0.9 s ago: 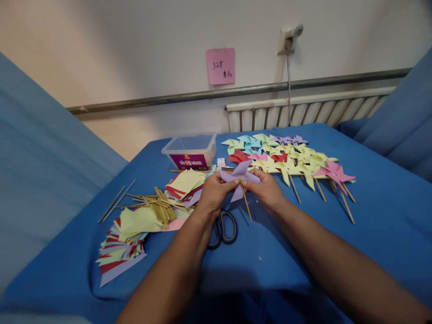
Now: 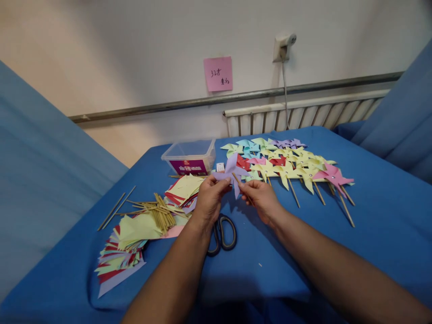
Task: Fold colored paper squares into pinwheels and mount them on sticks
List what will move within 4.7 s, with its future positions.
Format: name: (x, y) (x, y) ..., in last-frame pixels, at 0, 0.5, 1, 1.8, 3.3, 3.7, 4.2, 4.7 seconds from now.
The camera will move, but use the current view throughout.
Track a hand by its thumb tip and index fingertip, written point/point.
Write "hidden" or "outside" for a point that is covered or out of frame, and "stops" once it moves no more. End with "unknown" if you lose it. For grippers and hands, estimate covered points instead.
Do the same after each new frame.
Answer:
purple paper pinwheel on a stick: (232, 175) (242, 171) (233, 177) (243, 175) (244, 182) (245, 183) (246, 184) (241, 179)
left hand: (232, 179)/(227, 176) (222, 171)/(219, 169) (233, 177)/(231, 178) (245, 176)/(240, 174) (246, 183)/(245, 177) (247, 182)/(245, 177) (249, 182)/(247, 180) (244, 179)/(241, 178)
right hand: (237, 183)/(243, 189) (241, 181)/(242, 184) (233, 188)/(233, 190) (252, 167)/(250, 172) (254, 166)/(249, 170) (254, 167)/(249, 171) (256, 166)/(251, 171) (250, 170)/(249, 175)

